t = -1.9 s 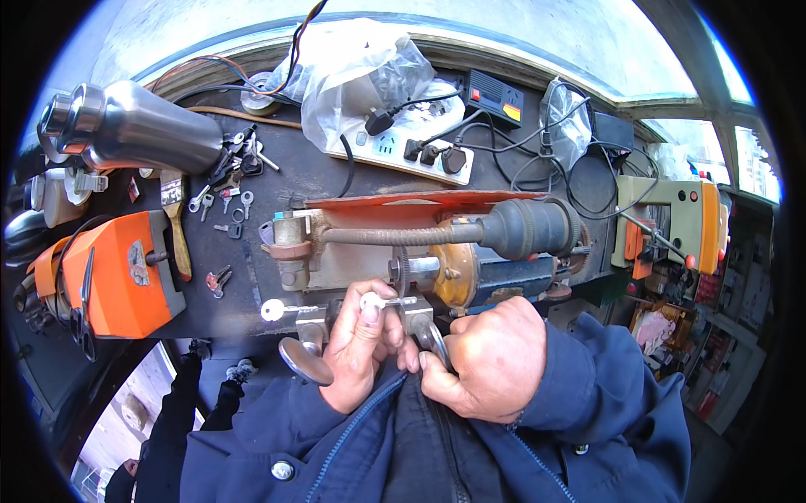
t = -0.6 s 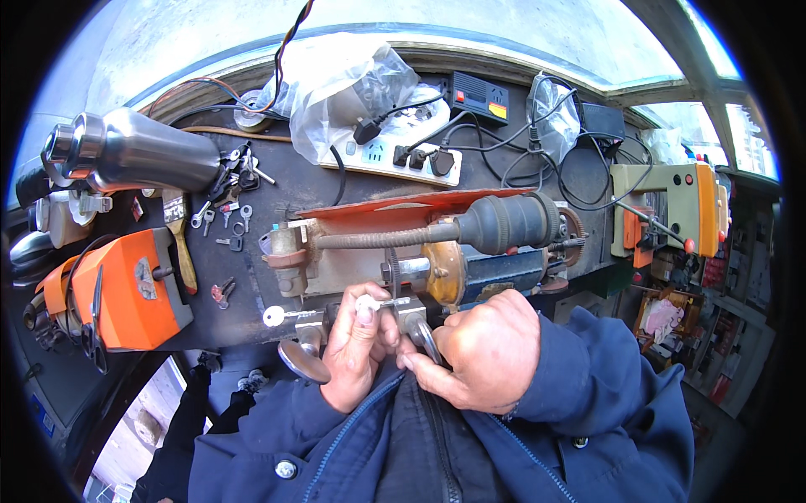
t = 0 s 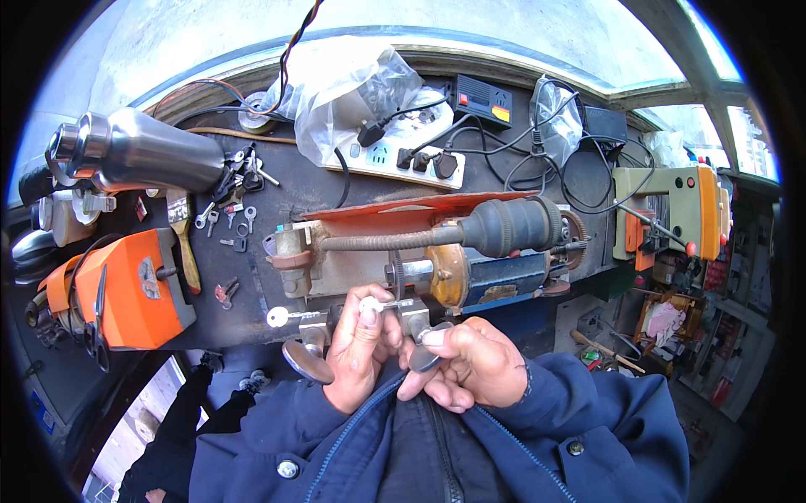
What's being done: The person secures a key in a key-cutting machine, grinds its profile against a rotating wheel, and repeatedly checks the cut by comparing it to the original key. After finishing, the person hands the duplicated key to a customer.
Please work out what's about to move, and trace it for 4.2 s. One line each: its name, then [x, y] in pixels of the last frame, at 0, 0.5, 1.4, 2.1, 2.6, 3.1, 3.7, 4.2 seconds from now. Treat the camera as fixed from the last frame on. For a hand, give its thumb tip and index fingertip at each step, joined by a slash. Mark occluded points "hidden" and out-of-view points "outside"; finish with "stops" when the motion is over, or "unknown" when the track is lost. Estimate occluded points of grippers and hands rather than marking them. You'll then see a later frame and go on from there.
round metal clamp knob: [429, 348] [428, 351] [433, 363] [437, 368] [428, 381] [427, 372] [425, 354] [424, 352]
key machine clamp carriage: [355, 323] [358, 326] [362, 330] [357, 339] [356, 342] [357, 337] [357, 326] [359, 323]
left hand: [368, 305]/[393, 295] [367, 308]/[386, 290] [396, 348]/[398, 310] [427, 346]/[409, 301] [426, 340]/[413, 300] [408, 361]/[396, 325] [322, 353]/[344, 337] [315, 342]/[337, 328]
right hand: [433, 325]/[411, 381] [422, 334]/[407, 374] [420, 352]/[413, 403] [415, 378]/[447, 387] [436, 346]/[417, 386] [437, 348]/[426, 400] [434, 330]/[404, 368] [432, 330]/[406, 372]

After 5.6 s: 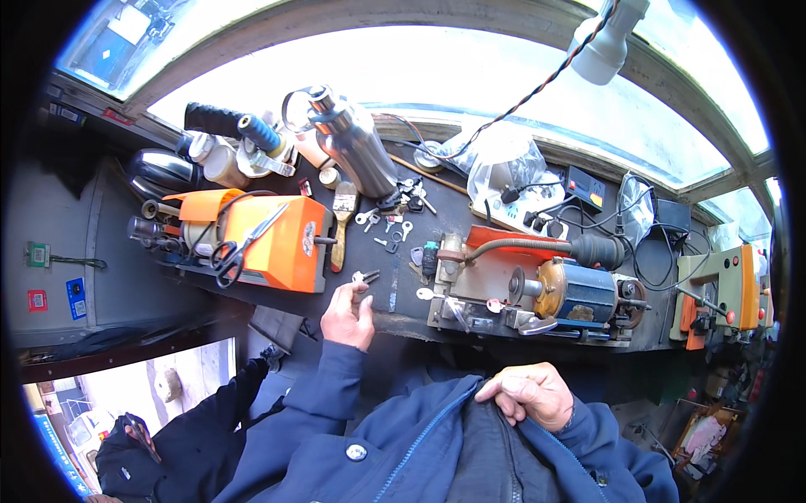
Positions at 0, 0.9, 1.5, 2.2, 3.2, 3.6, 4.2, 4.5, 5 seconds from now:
silver round-headed key: [368, 275] [368, 278] [365, 291] [462, 388] [492, 375] [491, 374] hidden hidden hidden
left hand: [367, 299]/[363, 287] [371, 282]/[365, 275] [377, 294]/[371, 287] [459, 396]/[461, 370] [474, 376]/[475, 367] [467, 364]/[478, 363] [463, 345]/[476, 345] [466, 342]/[476, 343] [472, 339]/[483, 356]
right hand: [508, 381]/[482, 395] [472, 382]/[451, 387] [464, 384]/[449, 380] [479, 386]/[473, 377] [505, 380]/[496, 370] [506, 380]/[497, 371] [561, 320]/[525, 368] [555, 316]/[522, 366] [552, 314]/[526, 365]

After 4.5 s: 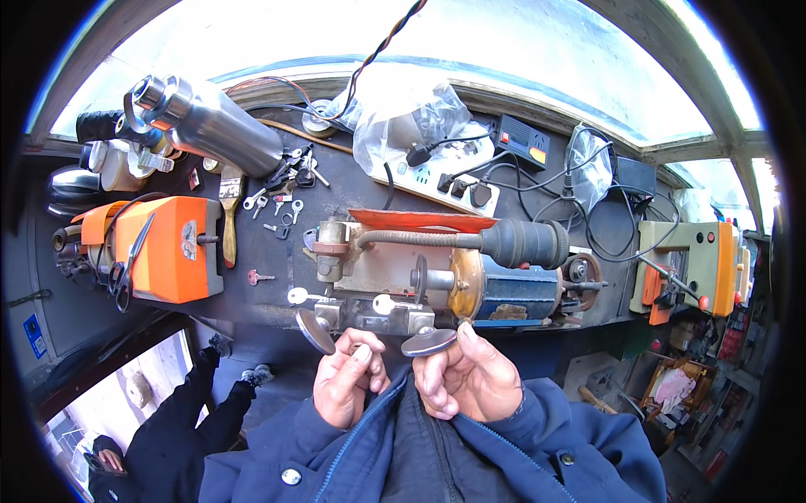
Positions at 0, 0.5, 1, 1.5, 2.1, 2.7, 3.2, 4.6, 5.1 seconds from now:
round metal clamp knob: [428, 342] [426, 341] [426, 343] [423, 342] [421, 343] [418, 342] [416, 341] [400, 339] [438, 323]
left hand: [365, 348]/[380, 346] [373, 343]/[390, 359] [373, 344]/[388, 334] [380, 345]/[382, 313] [379, 320]/[383, 290] [383, 308]/[393, 292] [381, 305]/[392, 294] [391, 296]/[404, 292] [389, 290]/[401, 285]
right hand: [472, 320]/[427, 387] [467, 318]/[431, 387] [464, 319]/[425, 389] [460, 315]/[423, 386] [458, 316]/[422, 387] [455, 319]/[416, 380] [451, 318]/[419, 381] [405, 321]/[447, 362] [465, 328]/[455, 312]

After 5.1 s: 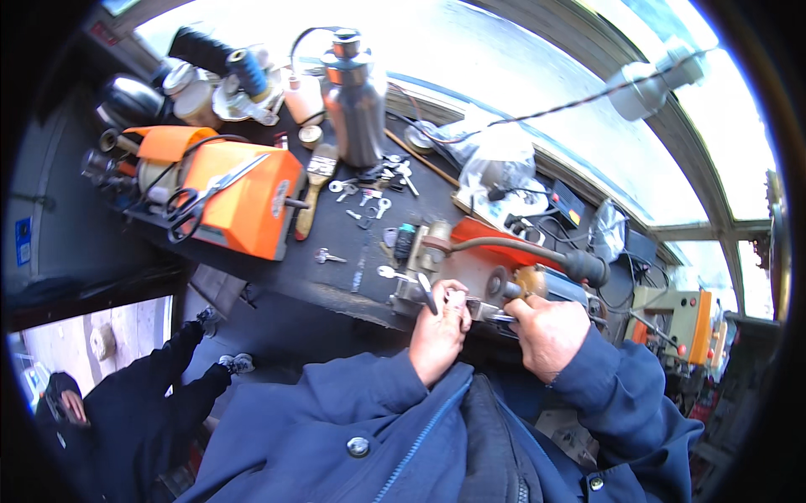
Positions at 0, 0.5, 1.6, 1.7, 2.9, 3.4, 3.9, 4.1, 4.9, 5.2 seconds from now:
silver round-headed key: [456, 298] [303, 281] [302, 258] stops
silver round-headed key: hidden hidden [443, 358] [444, 357] [462, 304] [460, 306] [462, 305] [460, 306] [437, 301] [445, 303]
round metal clamp knob: [511, 318] [508, 317] [508, 317] [508, 317] [500, 319] [505, 312] [503, 309] [497, 316] [478, 340] [484, 344]
key machine clamp carriage: [447, 303] [447, 303] [447, 303] [447, 303] [447, 303] [447, 303] [447, 303] [447, 303] [426, 308] [434, 310]
left hand: [462, 292]/[469, 291] [316, 277]/[318, 271] [425, 359]/[440, 344] [427, 355]/[441, 340] [457, 307]/[470, 297] [454, 312]/[467, 301] [456, 313]/[470, 301] [455, 314]/[469, 303] [432, 294]/[445, 291] [440, 299]/[454, 295]
right hand: [522, 329]/[517, 315] [511, 366]/[527, 318] [464, 365]/[463, 356] [466, 364]/[465, 356] [504, 320]/[490, 356] [493, 340]/[519, 339] [488, 334]/[508, 342] [506, 315]/[464, 345] [470, 326]/[442, 353] [477, 333]/[448, 356]

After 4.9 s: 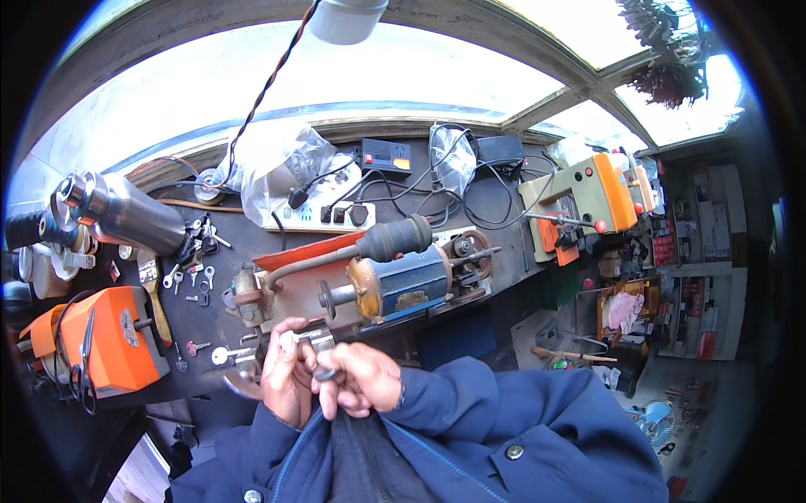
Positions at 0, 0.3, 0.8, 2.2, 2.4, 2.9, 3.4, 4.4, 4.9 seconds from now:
silver round-headed key: [293, 338] [299, 338] [320, 332] stops
round metal clamp knob: [327, 371] [335, 371] [363, 356] [353, 354] [354, 353] [354, 354] [358, 351] [364, 338] [360, 339]
key machine clamp carriage: [283, 353] [289, 353] [308, 347] stops
left hand: [282, 337]/[297, 323] [288, 339]/[305, 323] [312, 328]/[327, 315] stops
right hand: [323, 354]/[317, 389] [333, 357]/[324, 389] [358, 340]/[350, 375] [350, 336]/[339, 366] [350, 337]/[343, 370] [350, 338]/[340, 366] [359, 337]/[349, 364] [358, 362]/[383, 367] [355, 359]/[395, 364]

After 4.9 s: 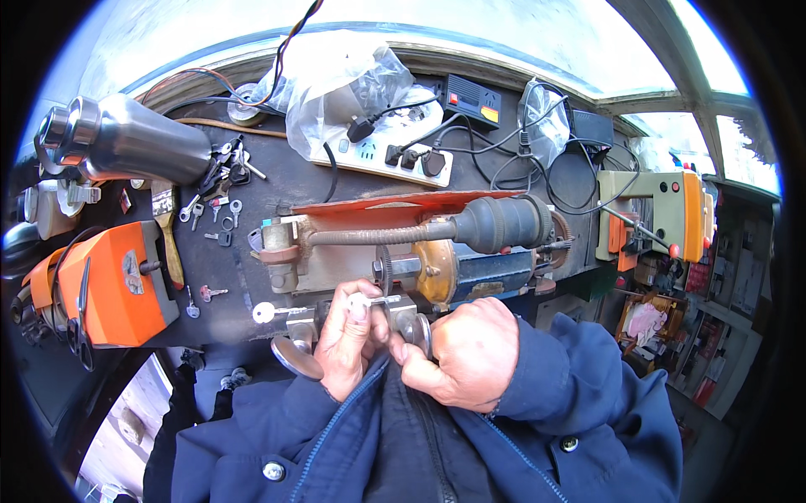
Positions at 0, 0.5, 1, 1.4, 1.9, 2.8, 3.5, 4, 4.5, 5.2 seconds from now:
silver round-headed key: [363, 303] [361, 303] [360, 302] [361, 303] [362, 304] [366, 305] [365, 319] [365, 324] [368, 325] [373, 309]
round metal clamp knob: [421, 336] [422, 337] [422, 338] [423, 338] [422, 337] [412, 345] [422, 364] [414, 370] [403, 369] [401, 338]
key machine clamp carriage: [345, 319] [345, 319] [344, 319] [344, 319] [345, 320] [341, 319] [344, 325] [343, 322] [337, 324] [324, 307]
left hand: [359, 301]/[379, 289] [357, 300]/[379, 290] [358, 300]/[380, 289] [357, 299]/[380, 290] [359, 300]/[378, 290] [359, 307]/[364, 277] [388, 341]/[389, 299] [408, 343]/[392, 298] [392, 338]/[385, 296] [301, 339]/[327, 331]
right hand: [408, 356]/[450, 365] [409, 358]/[451, 364] [412, 361]/[452, 359] [413, 360]/[455, 357] [406, 360]/[458, 359] [416, 317]/[384, 360] [398, 372]/[391, 414] [406, 351]/[402, 396] [404, 344]/[390, 394] [403, 310]/[381, 381]

